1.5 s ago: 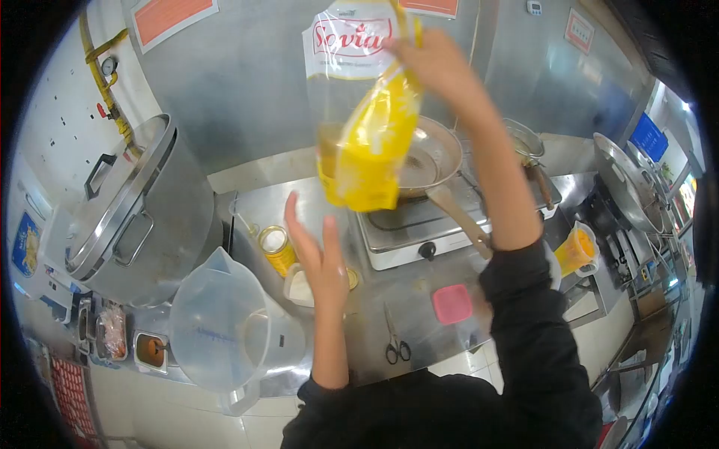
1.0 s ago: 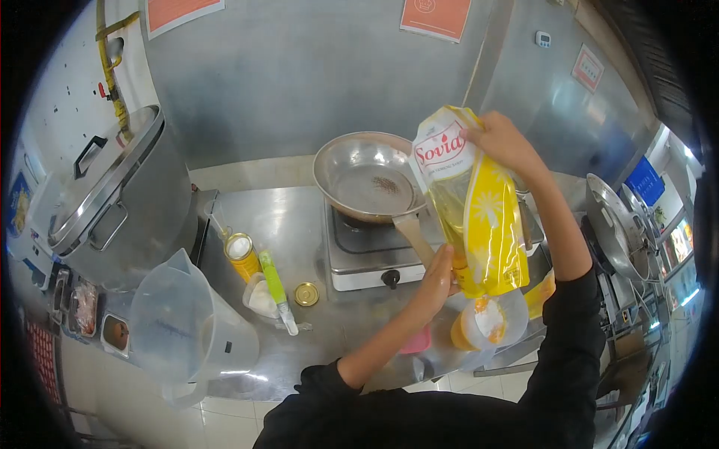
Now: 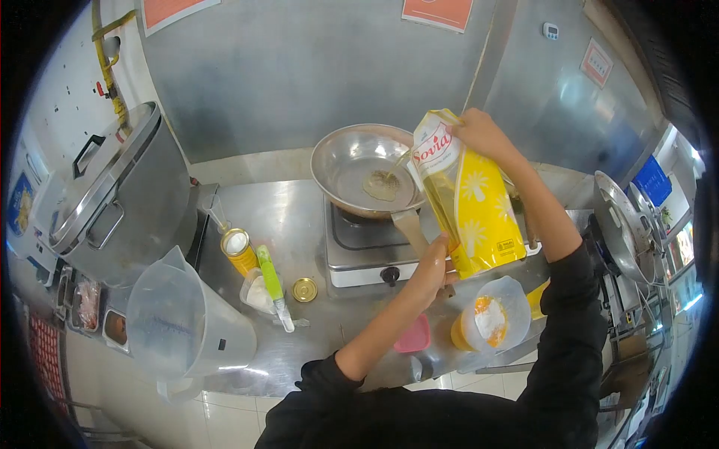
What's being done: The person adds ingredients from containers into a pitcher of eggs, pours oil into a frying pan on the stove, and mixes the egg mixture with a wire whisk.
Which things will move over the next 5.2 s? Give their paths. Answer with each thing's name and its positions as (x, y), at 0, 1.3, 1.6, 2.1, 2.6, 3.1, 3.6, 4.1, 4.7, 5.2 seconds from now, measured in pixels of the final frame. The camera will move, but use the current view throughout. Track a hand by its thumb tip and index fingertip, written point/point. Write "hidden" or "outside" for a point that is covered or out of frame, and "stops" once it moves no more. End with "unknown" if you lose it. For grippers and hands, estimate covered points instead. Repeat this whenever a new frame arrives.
yellow Sovia cooking oil pouch: (466, 196) (471, 165) (464, 185) (462, 196) (462, 185) (466, 190) (451, 150) (271, 140) (264, 198) (272, 208)
left hand: (445, 232)/(462, 236) (438, 217)/(454, 217) (440, 237)/(453, 239) (441, 244)/(452, 247) (440, 238)/(451, 240) (441, 242)/(451, 245) (413, 230)/(428, 224) (299, 376)/(311, 337) (258, 390)/(275, 372) (267, 389)/(284, 377)
right hand: (451, 129)/(459, 128) (476, 90)/(486, 103) (455, 117)/(467, 120) (444, 131)/(458, 129) (452, 121)/(464, 123) (448, 128)/(463, 125) (458, 79)/(467, 92) (272, 93)/(284, 97) (258, 206)/(262, 200) (390, 280)/(396, 280)

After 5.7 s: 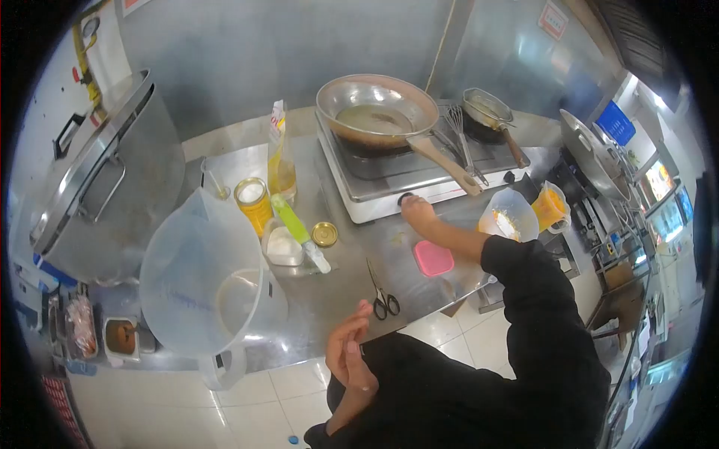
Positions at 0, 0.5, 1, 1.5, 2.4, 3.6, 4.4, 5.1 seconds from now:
metal wire whisk: (463, 140) (463, 140) (466, 134) (497, 133) (608, 183) (514, 247) (481, 266) (487, 259)
clear plastic pitcher of eggs: (508, 220) (508, 220) (508, 220) (506, 230) (503, 231) (470, 246) (448, 255) (448, 256)
pink square plastic lid: (434, 257) (434, 257) (434, 257) (434, 257) (388, 271) (336, 307) stops
left hand: (352, 339)/(357, 319) (378, 326)/(387, 306) (519, 279)/(502, 262) (501, 267)/(490, 264) (419, 283)/(389, 249) (472, 288)/(461, 282) (449, 300)/(437, 295) (447, 303)/(439, 300)
right hand: (410, 207)/(412, 199) (459, 232)/(460, 225) (460, 144)/(471, 140) (498, 122)/(492, 130) (617, 222)/(605, 208) (510, 248)/(512, 251) (509, 272)/(502, 274) (511, 255)/(504, 258)

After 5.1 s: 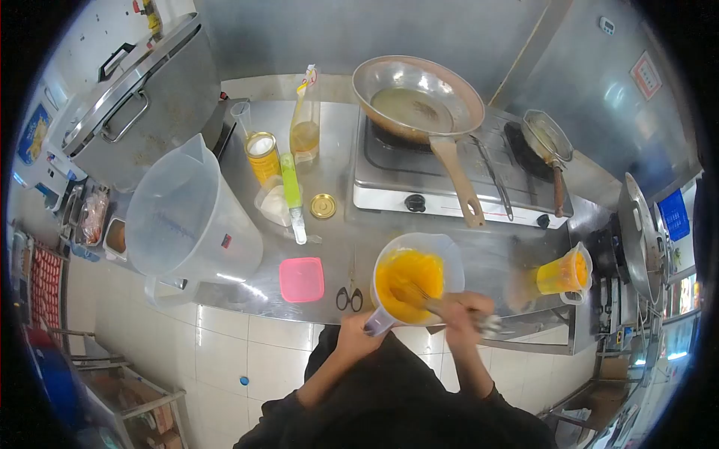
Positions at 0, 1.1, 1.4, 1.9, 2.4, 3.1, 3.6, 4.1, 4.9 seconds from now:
metal wire whisk: (436, 306) (446, 316) (465, 324) (438, 304) (466, 325) (465, 322) (448, 308) (429, 304) (467, 316)
clear plastic pitcher of eggs: (418, 278) (423, 279) (426, 280) (426, 278) (433, 281) (428, 278) (428, 280) (421, 278) (417, 276)
left hand: (394, 326)/(389, 318) (397, 326)/(391, 319) (396, 324)/(393, 315) (399, 324)/(394, 315) (402, 322)/(397, 313) (394, 320)/(392, 310) (393, 320)/(386, 315) (388, 324)/(377, 326) (381, 319)/(376, 319)
right hand: (470, 314)/(464, 313) (478, 334)/(475, 338) (492, 334)/(485, 336) (462, 318)/(459, 322) (483, 333)/(479, 339) (460, 315)/(458, 331) (467, 324)/(461, 330) (447, 320)/(450, 330) (453, 314)/(460, 331)

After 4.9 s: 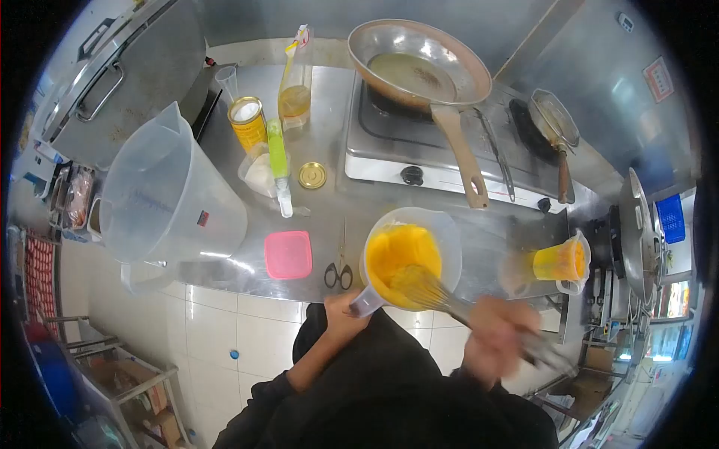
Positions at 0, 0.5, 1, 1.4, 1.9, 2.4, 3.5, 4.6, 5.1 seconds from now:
metal wire whisk: (470, 314) (463, 268) (458, 233) (438, 261) (463, 269) (457, 289) (428, 292) (428, 288) (439, 287)
clear plastic pitcher of eggs: (412, 257) (411, 252) (402, 242) (394, 237) (397, 235) (402, 242) stops
left hand: (372, 302)/(366, 301) (372, 296)/(368, 292) (363, 293)/(368, 283) (364, 288)/(359, 271) (375, 284)/(341, 237) (372, 290)/(345, 245) (369, 298)/(345, 246) stops
right hand: (455, 312)/(461, 329) (495, 242)/(499, 263) (514, 229)/(507, 244) (509, 250)/(505, 254) (491, 266)/(489, 275) (484, 305)/(487, 307) (437, 300)/(439, 304) (454, 286)/(450, 295) (458, 279)/(460, 281)

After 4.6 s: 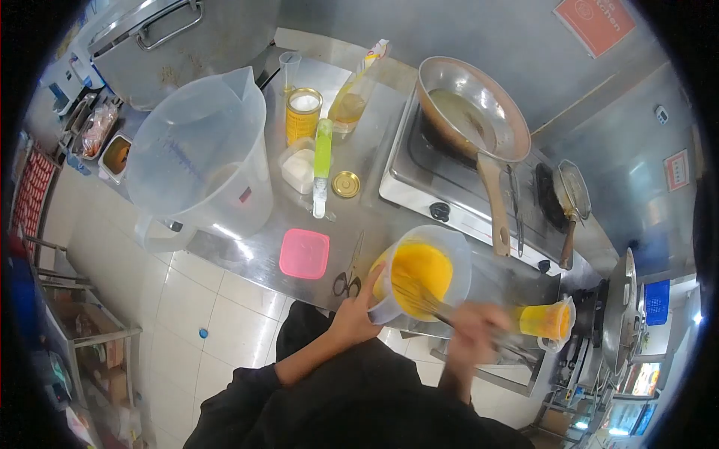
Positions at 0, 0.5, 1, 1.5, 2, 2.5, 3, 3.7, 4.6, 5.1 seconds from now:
metal wire whisk: (452, 315) (463, 316) (450, 309) (452, 303) (482, 304) (445, 305) (445, 308) (470, 318) (482, 317) (464, 313)
right hand: (476, 318)/(468, 325) (481, 312)/(481, 315) (463, 305)/(462, 319) (473, 300)/(471, 316) (524, 320)/(516, 328) (488, 317)/(480, 323) (470, 321)/(469, 325) (494, 338)/(492, 341) (486, 315)/(485, 324) (476, 321)/(471, 328)

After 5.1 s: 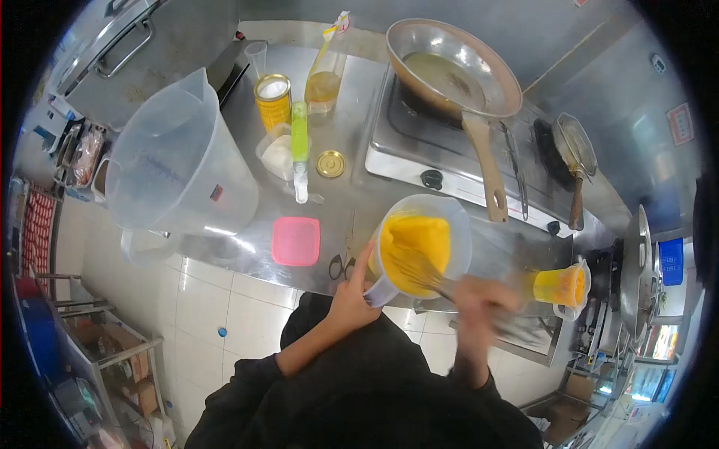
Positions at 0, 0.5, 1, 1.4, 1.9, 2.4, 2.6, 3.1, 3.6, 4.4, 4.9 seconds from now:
metal wire whisk: (455, 292) (439, 291) (432, 278) (456, 291) (457, 296) (454, 288) (445, 267) (464, 234) (439, 273) (449, 261) (411, 258)
clear plastic pitcher of eggs: (422, 246) (421, 242) (419, 242) (419, 244) (420, 246) (417, 241) (418, 241) (418, 241) (411, 235) (406, 229) (407, 228)
left hand: (380, 295)/(364, 242) (379, 294)/(363, 239) (377, 296)/(362, 241) (377, 296)/(360, 242) (376, 298)/(363, 244) (376, 294)/(358, 239) (377, 295)/(360, 241) (374, 293)/(362, 241) (368, 284)/(353, 237) stops
right hand: (469, 301)/(465, 308) (456, 304)/(460, 316) (468, 273)/(469, 291) (489, 297)/(484, 309) (486, 309)/(481, 318) (485, 302)/(483, 317) (495, 261)/(490, 275) (505, 244)/(500, 264) (488, 308)/(487, 299) (470, 280)/(467, 280) (457, 270)/(463, 275)

